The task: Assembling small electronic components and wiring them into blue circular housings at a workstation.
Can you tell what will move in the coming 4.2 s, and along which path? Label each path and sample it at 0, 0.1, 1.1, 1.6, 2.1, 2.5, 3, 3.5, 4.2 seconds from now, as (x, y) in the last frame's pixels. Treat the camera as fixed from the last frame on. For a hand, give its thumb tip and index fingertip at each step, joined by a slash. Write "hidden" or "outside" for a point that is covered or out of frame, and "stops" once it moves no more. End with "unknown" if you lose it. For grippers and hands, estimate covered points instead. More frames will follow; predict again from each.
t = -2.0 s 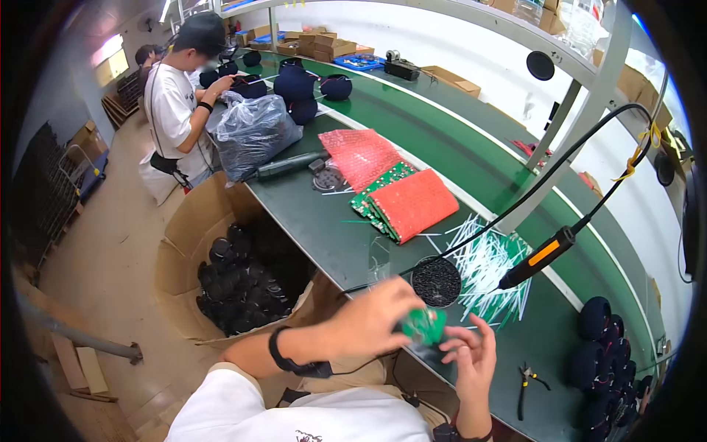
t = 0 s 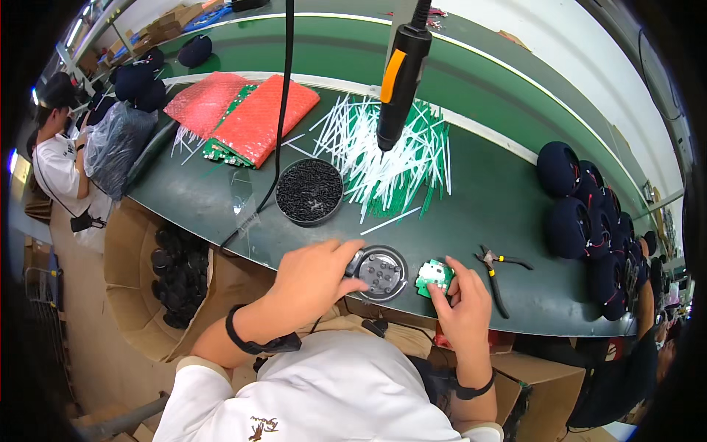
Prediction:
small green circuit board: (434, 277) (435, 278) (387, 274) (382, 276) (395, 264) hidden hidden hidden (398, 258)
round black plastic cover: (379, 273) (378, 273) (383, 270) (382, 272) (394, 276) (396, 279) (399, 279) (397, 280) (397, 267)
left hand: (358, 279)/(359, 243) (356, 283)/(354, 246) (365, 310)/(378, 257) (357, 300)/(377, 264) (385, 285)/(388, 258) (386, 285)/(390, 263) (388, 287)/(389, 263) (386, 285)/(390, 266) (387, 281)/(391, 266)
right hand: (434, 292)/(450, 263) (435, 295)/(453, 263) (403, 277)/(404, 257) (398, 278)/(400, 261) (406, 290)/(407, 266) (405, 289)/(407, 269) (406, 291)/(408, 271) (402, 290)/(406, 272) (412, 284)/(408, 270)

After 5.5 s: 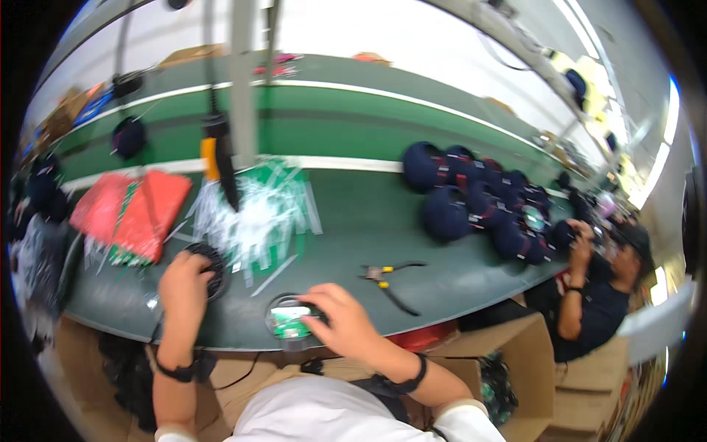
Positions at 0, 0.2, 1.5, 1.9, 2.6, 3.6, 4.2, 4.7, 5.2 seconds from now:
small green circuit board: (289, 322) (286, 320) (293, 319) (293, 325) (293, 323) (296, 319) (296, 318) (291, 323) (310, 324)
round black plastic cover: (289, 318) (288, 319) (291, 318) (290, 324) (293, 326) (295, 322) (294, 321) (291, 323) (308, 317)
black and orange electric screwdriver: (219, 158) (219, 158) (288, 256) (274, 278) (287, 274) (300, 268) (300, 263) (314, 206) (230, 136)
left hand: (207, 275)/(202, 267) (199, 271)/(193, 269) (279, 314)/(278, 306) (283, 318)/(282, 309) (288, 318)/(284, 303) (293, 324)/(285, 298) (293, 324)/(284, 300) (297, 337)/(289, 299) (304, 351)/(301, 308)
right hand: (306, 318)/(304, 298) (277, 276)/(278, 239) (267, 262)/(278, 242) (256, 275)/(265, 256) (257, 276)/(266, 255) (255, 274)/(266, 258) (250, 273)/(264, 268) (274, 236)/(280, 197) (337, 312)/(331, 285)

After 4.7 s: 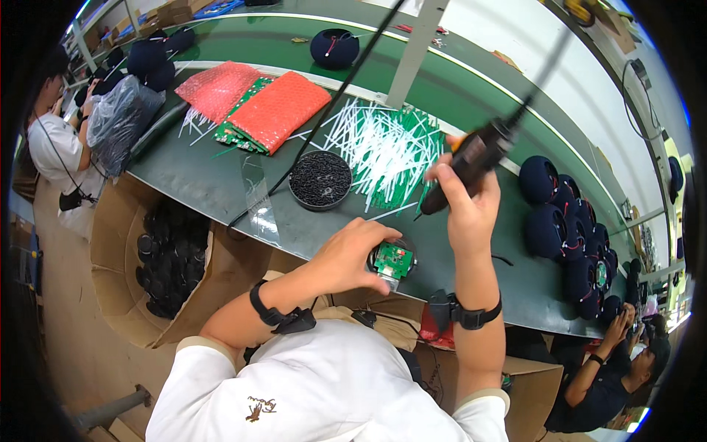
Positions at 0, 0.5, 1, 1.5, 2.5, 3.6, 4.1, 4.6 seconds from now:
small green circuit board: (392, 261) (410, 269) (435, 264) (494, 258) hidden hidden hidden hidden
round black plastic cover: (391, 261) (411, 262) (434, 270) (491, 262) hidden hidden hidden hidden
black and orange electric screwdriver: (468, 166) (390, 69) stops
left hand: (385, 277)/(398, 238) (387, 293)/(415, 249) (422, 264)/(429, 255) (410, 250)/(435, 234) (429, 143)/(503, 40) unknown
right hand: (436, 172)/(449, 144) (432, 270)/(438, 243) (449, 275)/(447, 269) (514, 277)/(518, 270) (600, 297)/(602, 297) unknown

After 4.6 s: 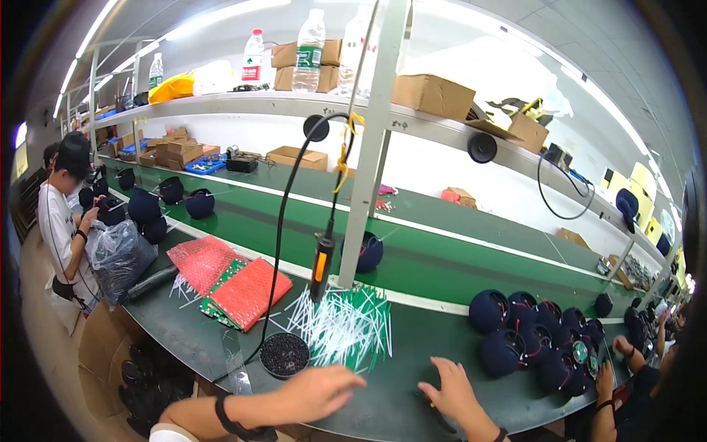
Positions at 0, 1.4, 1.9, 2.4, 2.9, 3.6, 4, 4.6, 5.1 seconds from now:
yellow and black cutting pliers: (440, 411) (435, 395) (429, 416) (420, 407) (413, 421) (470, 422) (536, 393) (440, 399) (422, 377)
dark blue round housing: (367, 252) (373, 387) (373, 391) (372, 390) (373, 398) (467, 395) (531, 384) stops
white zip tie: (384, 235) (419, 367) (438, 383) (440, 392) (404, 333) hidden hidden hidden hidden
left hand: (351, 396)/(363, 384) (401, 420)/(403, 380) (398, 413)/(408, 387) (398, 414)/(411, 390) (386, 361)/(382, 361) (346, 341)/(346, 335) (357, 351)/(358, 341) (370, 353)/(367, 339) (275, 324)/(278, 315)
right hand: (420, 388)/(435, 360) (419, 417)/(435, 396) (419, 427)/(430, 412) (418, 414)/(421, 399) (405, 425)/(409, 412) (463, 427)/(472, 415) (520, 406)/(538, 392) (432, 411)/(443, 393) (420, 386)/(429, 369)

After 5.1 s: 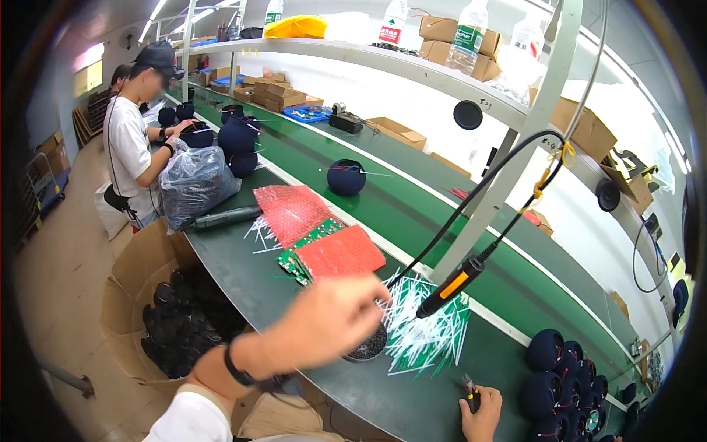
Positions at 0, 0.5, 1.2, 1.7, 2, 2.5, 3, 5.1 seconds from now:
yellow and black cutting pliers: (472, 394) (462, 393) (478, 395) (470, 423) (475, 419) (437, 440) (438, 435) (461, 363)
dark blue round housing: (346, 177) (348, 179) (350, 277) (447, 406) (443, 406) (446, 402) (442, 400) (531, 338)
white zip tie: (376, 173) (375, 174) (393, 261) (475, 422) (484, 419) (491, 432) (492, 431) hidden
left hand: (377, 313)/(382, 302) (347, 175)/(348, 173) (307, 317)/(309, 288) (430, 425)/(438, 408) (438, 420)/(441, 416) (432, 425)/(449, 415) (445, 423)/(449, 417) outside
right hand: (463, 401)/(478, 388) (456, 400)/(470, 387) (470, 400)/(482, 392) (445, 424)/(458, 418) (449, 417)/(463, 414) outside/(443, 436) (426, 436)/(440, 429) (455, 372)/(468, 357)

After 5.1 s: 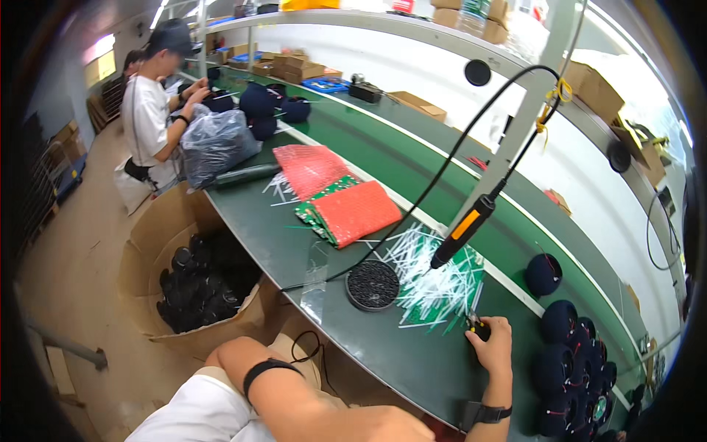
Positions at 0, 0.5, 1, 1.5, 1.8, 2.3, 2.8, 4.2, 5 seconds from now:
yellow and black cutting pliers: (477, 327) (485, 327) (485, 325) (489, 330) (483, 327) (479, 326) (480, 327) (405, 395) (405, 389)
large green circuit board panel: (327, 194) (327, 194) (327, 194) (327, 194) (334, 193) (341, 186) (345, 181) (377, 305) (375, 315)
left hand: outside outside (301, 386)/(289, 376) (308, 251)/(302, 247) (310, 207)/(300, 207) (319, 178)/(316, 173) (320, 169)/(321, 166) (350, 348)/(353, 311) (341, 334)/(347, 310)
right hand: (471, 336)/(485, 322) (485, 329)/(493, 324) (482, 331)/(490, 324) (484, 334)/(492, 328) (479, 331)/(487, 327) (475, 332)/(484, 326) (473, 336)/(483, 326) (388, 399)/(393, 388) (384, 395)/(385, 387)

